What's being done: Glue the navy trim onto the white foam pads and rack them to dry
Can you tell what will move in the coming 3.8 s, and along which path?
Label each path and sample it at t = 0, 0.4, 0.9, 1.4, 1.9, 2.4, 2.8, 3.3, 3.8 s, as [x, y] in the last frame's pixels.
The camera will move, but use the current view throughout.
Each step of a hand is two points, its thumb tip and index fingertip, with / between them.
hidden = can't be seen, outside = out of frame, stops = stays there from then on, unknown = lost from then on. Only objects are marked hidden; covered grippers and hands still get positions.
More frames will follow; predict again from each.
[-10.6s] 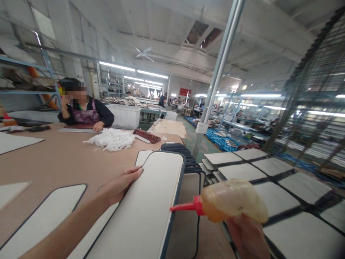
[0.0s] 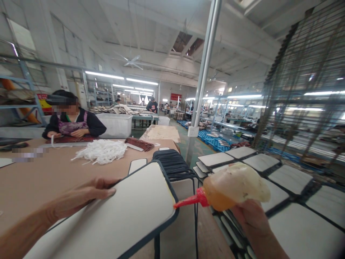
white foam pad with navy trim: [113, 223] [126, 213] [138, 205] [144, 199] [143, 200] [142, 202] [140, 204] [138, 203] [139, 198]
glue squeeze bottle with red nozzle: [232, 187] [230, 184] [229, 184] [225, 180] [220, 183] [219, 188] [218, 193] [216, 199] [218, 203]
left hand: [120, 190]/[132, 180] [124, 190]/[136, 183] [127, 191]/[137, 183] [131, 190]/[138, 185] [132, 190]/[141, 184] [135, 186]/[142, 183] [136, 185]/[143, 183] [137, 178]/[143, 180] [140, 171]/[143, 173]
right hand: [230, 194]/[229, 170] [230, 191]/[238, 173] [230, 187]/[234, 174] [228, 182]/[231, 171] [223, 185]/[225, 173] [221, 192]/[222, 177] [220, 198]/[225, 175] [219, 203]/[220, 182] [217, 209]/[215, 191]

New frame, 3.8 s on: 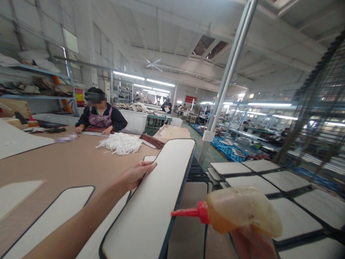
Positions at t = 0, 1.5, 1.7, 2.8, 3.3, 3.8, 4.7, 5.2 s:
white foam pad with navy trim: [157, 191] [155, 177] [158, 174] [172, 178] [173, 178] [170, 177] [169, 175] [162, 177]
glue squeeze bottle with red nozzle: [238, 212] hidden [237, 191] [224, 185] [216, 197] [219, 188] [212, 190] [204, 180]
left hand: [161, 165]/[161, 168] [152, 157]/[152, 158] [152, 156]/[152, 156] [168, 170]/[169, 160] [167, 170]/[169, 158] [163, 169]/[165, 157] [161, 168]/[163, 159] [149, 174]/[154, 163]

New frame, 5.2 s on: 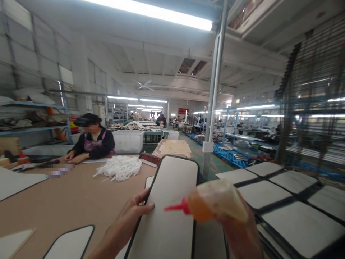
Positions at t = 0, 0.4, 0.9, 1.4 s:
white foam pad with navy trim: [170, 204] [163, 231] outside outside
glue squeeze bottle with red nozzle: [214, 201] outside outside outside
left hand: [156, 204]/[159, 188] [145, 236]/[150, 207] outside/[145, 255] [99, 254]/[109, 227]
right hand: [216, 210]/[220, 183] outside/[227, 221] outside outside/[200, 253]

